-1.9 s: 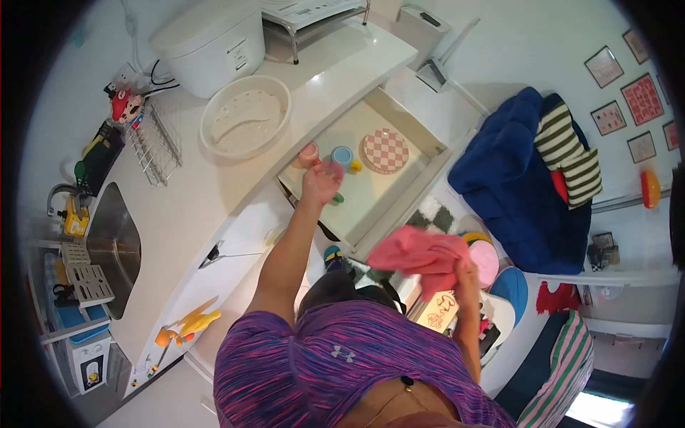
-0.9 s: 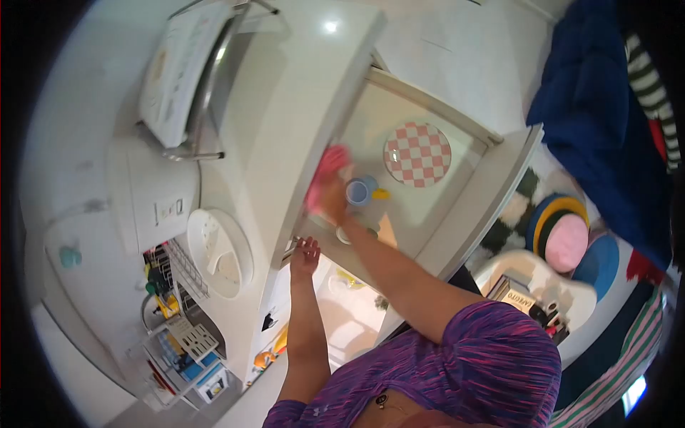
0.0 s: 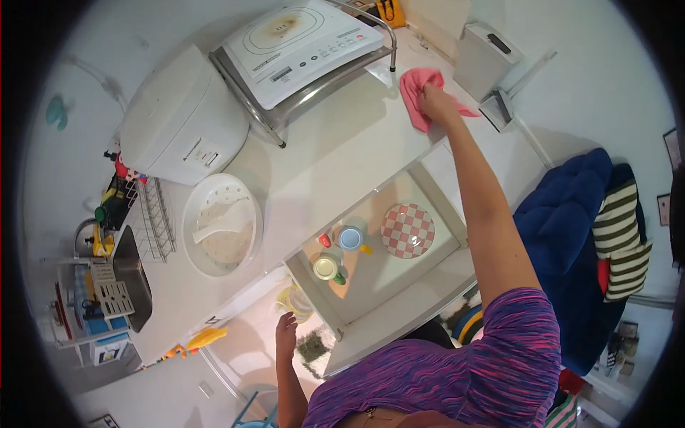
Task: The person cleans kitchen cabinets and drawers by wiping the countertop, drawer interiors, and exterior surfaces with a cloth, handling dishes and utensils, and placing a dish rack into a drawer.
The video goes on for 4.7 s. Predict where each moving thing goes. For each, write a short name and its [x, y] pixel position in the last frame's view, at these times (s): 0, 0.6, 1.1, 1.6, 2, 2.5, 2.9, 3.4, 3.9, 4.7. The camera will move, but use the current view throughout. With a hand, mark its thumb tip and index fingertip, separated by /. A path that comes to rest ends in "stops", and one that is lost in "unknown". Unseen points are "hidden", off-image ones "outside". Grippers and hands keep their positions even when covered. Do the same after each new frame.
pink cleaning cloth: [422, 94] [389, 80] [414, 94] [355, 137] [269, 175] [227, 265] [244, 223] [177, 174] [183, 302] [318, 166]
white steamer basket with rice paddle: [222, 225] [222, 225] [222, 225] [220, 240] [195, 353] [176, 354] [188, 367] [198, 388] [194, 379] [186, 371]
left hand: [294, 322]/[291, 311] [334, 300]/[332, 287] [219, 287]/[223, 284] [208, 280]/[208, 270] [205, 387]/[201, 374] [190, 386]/[186, 375] [203, 396]/[198, 386] [216, 415]/[212, 407] [212, 407]/[209, 399] [200, 400]/[195, 391]
right hand: [420, 92]/[422, 92] [363, 87]/[368, 76] [388, 97]/[403, 100] [337, 147]/[346, 130] [252, 192]/[263, 176] [226, 282]/[222, 270] [237, 246]/[240, 230] [171, 187]/[170, 170] [190, 323]/[179, 313] [291, 174]/[308, 158]

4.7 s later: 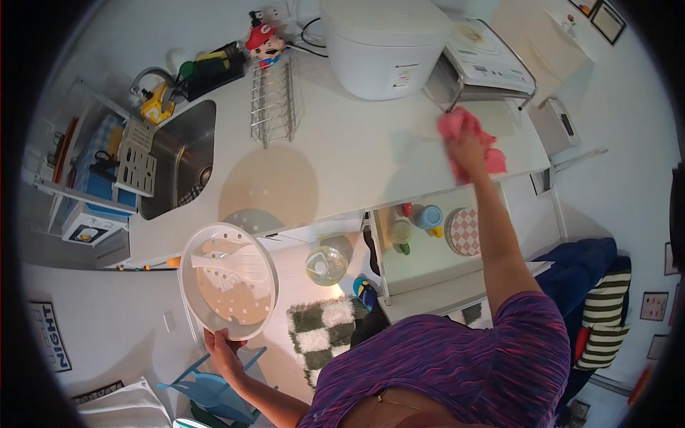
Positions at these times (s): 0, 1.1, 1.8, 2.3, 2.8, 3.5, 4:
pink cleaning cloth: [469, 142] [520, 202] [558, 251] [539, 245] [538, 245] [538, 244] [460, 288]
white steamer basket with rice paddle: [228, 281] [334, 154] [340, 152] stops
pink checkered plate: [464, 231] [464, 231] [464, 231] [464, 233] [470, 206] [497, 216] hidden
white cutlery drawer: hidden hidden hidden hidden hidden [450, 198] [474, 244]
left hand: [222, 328]/[216, 314] [306, 188]/[305, 186] [464, 242]/[462, 243] [455, 247]/[451, 250] [455, 212]/[451, 215] [424, 213]/[434, 205] [430, 268]/[427, 268]
right hand: [447, 137]/[460, 133] [526, 186]/[531, 180] [567, 229]/[561, 229] [534, 245]/[538, 239] [533, 247]/[536, 240] [536, 245]/[537, 238] [463, 300]/[458, 296]

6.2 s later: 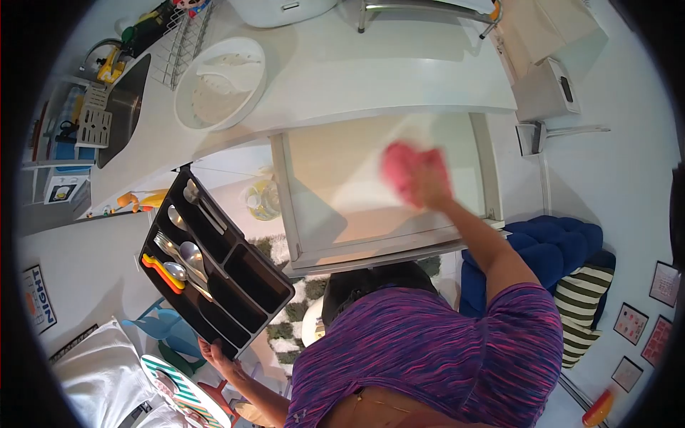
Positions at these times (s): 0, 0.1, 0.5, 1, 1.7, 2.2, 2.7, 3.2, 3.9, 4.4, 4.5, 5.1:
pink cleaning cloth: [410, 171] [459, 144] [325, 161] [457, 134] [392, 197] [497, 202] [534, 228] [485, 199] [473, 82] [448, 140] [418, 175] [419, 186]
black cutlery tray: [214, 265] [211, 264] [213, 262] [217, 262] [280, 247] [408, 215] [433, 174] [437, 176] [404, 186] [412, 191] stops
metal spoon: [184, 278] [184, 278] [184, 278] [184, 278] [184, 278] [184, 278] [184, 278] [184, 278] [184, 278] [371, 175] [374, 167] [365, 165]
left hand: [219, 341]/[208, 326] [216, 340]/[206, 328] [215, 339]/[206, 327] [220, 339]/[212, 330] [250, 330]/[244, 320] [341, 255]/[343, 239] [385, 207]/[381, 205] [393, 212]/[387, 206] [352, 210]/[341, 208] [371, 171]/[365, 171] [385, 166]/[379, 163] [364, 163]/[362, 166]
right hand: [407, 185]/[408, 170] [442, 141]/[450, 133] [325, 178]/[324, 172] [437, 114]/[454, 107] [391, 220]/[378, 201] [500, 204]/[498, 184] [535, 230]/[541, 212] [494, 196]/[502, 172] [449, 108]/[465, 91] [457, 139]/[455, 133] [425, 159]/[426, 148] [390, 187]/[390, 174]

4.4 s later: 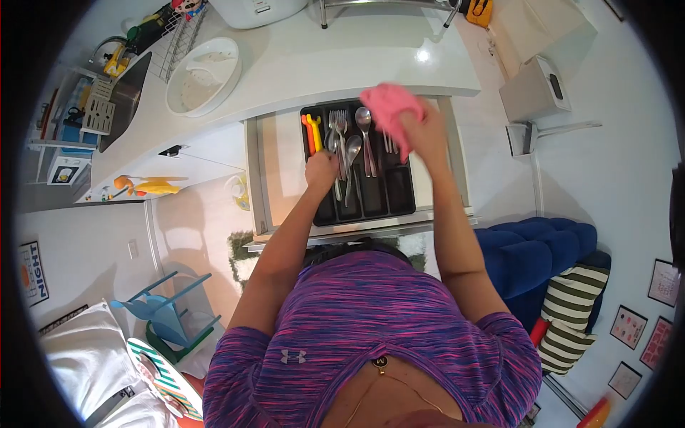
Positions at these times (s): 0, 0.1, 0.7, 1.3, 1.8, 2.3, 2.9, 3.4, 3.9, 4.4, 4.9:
pink cleaning cloth: [392, 112] [366, 148] [381, 167] [391, 176] [391, 136] [403, 142] [399, 170] [375, 174] [413, 202] [396, 171] [395, 172]
metal spoon: [334, 156] [332, 146] [329, 148] [358, 136] [336, 139] [350, 137] hidden hidden hidden hidden hidden
long metal spoon: [350, 164] [350, 164] [350, 164] [350, 164] [350, 164] [350, 164] [360, 183] [351, 155] [380, 146] [375, 137] [375, 137]
bunch of metal forks: [340, 139] [340, 139] [340, 139] [340, 139] [340, 139] [340, 139] [340, 139] [340, 139] [340, 139] [355, 137] [341, 146]
left hand: [334, 153]/[330, 155] [343, 146]/[340, 144] [329, 147]/[329, 150] [355, 135]/[356, 131] [333, 141]/[332, 134] [352, 136]/[354, 130] [348, 151]/[345, 141] [343, 137]/[340, 132] [367, 126]/[364, 120] [357, 145]/[346, 145] [352, 149]/[344, 149]
right hand: [399, 110]/[401, 106] [370, 131]/[375, 123] [352, 168]/[352, 156] [388, 170]/[389, 168] [363, 129]/[361, 120] [400, 123]/[409, 113] [370, 162]/[372, 142] [367, 156]/[369, 149] [424, 186]/[418, 185] [400, 153]/[401, 145] [423, 135]/[415, 123]

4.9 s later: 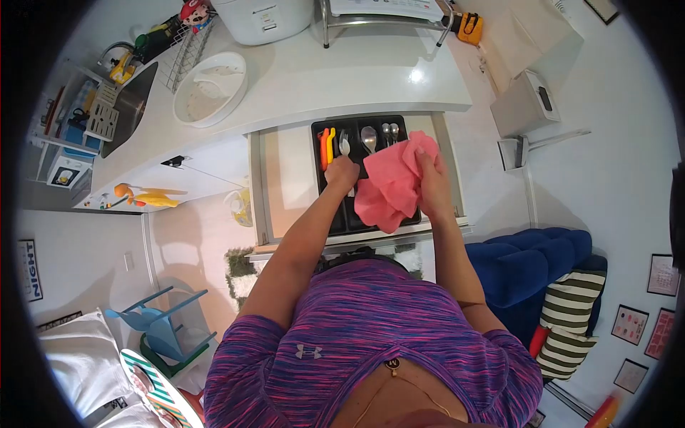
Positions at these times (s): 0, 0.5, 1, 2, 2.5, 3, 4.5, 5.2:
pink cleaning cloth: [394, 182] [360, 194] [361, 185] [373, 195] [376, 211] [366, 206] [380, 163] [384, 226]
bunch of metal forks: [346, 155] [296, 168] [288, 174] [259, 192] [275, 190] [292, 194] [372, 206] [359, 181]
white plastic spoon: [345, 150] [295, 165] [292, 170] [261, 188] [275, 184] [292, 185] [366, 189] [347, 176]
left hand: [351, 164]/[343, 165] [306, 180]/[305, 173] [298, 186]/[304, 178] [272, 204]/[274, 191] [284, 203]/[285, 188] [300, 204]/[302, 192] [367, 202]/[368, 205] [349, 184]/[364, 187]
right hand: [420, 146]/[412, 136] [349, 180]/[353, 172] [344, 159]/[342, 143] [359, 179]/[365, 176] [354, 208]/[360, 211] [357, 181]/[362, 179] [393, 177]/[391, 168] [382, 223]/[379, 214]

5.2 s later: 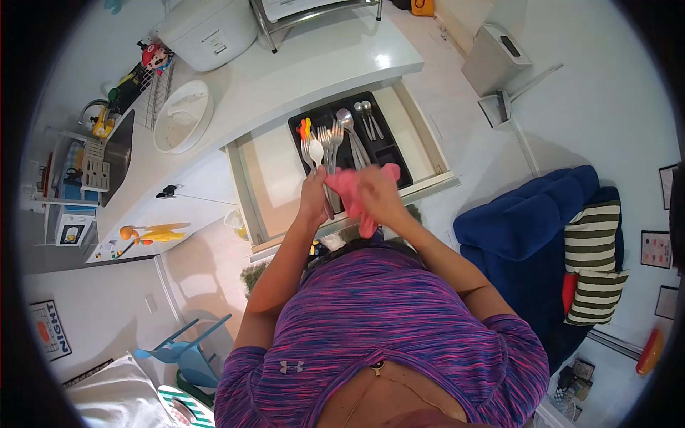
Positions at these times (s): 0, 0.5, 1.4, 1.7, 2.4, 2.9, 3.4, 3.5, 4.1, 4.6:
pink cleaning cloth: [359, 192] [367, 157] [406, 184] [403, 181] [400, 183] [401, 187] [400, 183] [400, 184] [394, 201] [389, 195]
bunch of metal forks: [323, 156] [331, 161] [322, 132] [330, 138] stops
white plastic spoon: [317, 157] [329, 157] [317, 134] [329, 136] [329, 132] [322, 129] [321, 134] [319, 133] [373, 146] [389, 149]
left hand: [320, 164]/[336, 164] [334, 168]/[339, 179] [332, 142]/[326, 140] [335, 141]/[331, 144] [341, 139]/[327, 143] [331, 138]/[318, 127] [325, 139]/[316, 129] [323, 141]/[314, 131] [370, 147]/[368, 151] [333, 135]/[324, 132]
right hand: [356, 190]/[350, 182] [352, 176]/[343, 161] [434, 165]/[431, 162] [430, 158]/[428, 154] [423, 164]/[419, 160] [425, 172]/[421, 168] [423, 166]/[420, 163] [423, 167]/[421, 165] [378, 167]/[383, 170] [387, 166]/[388, 173]

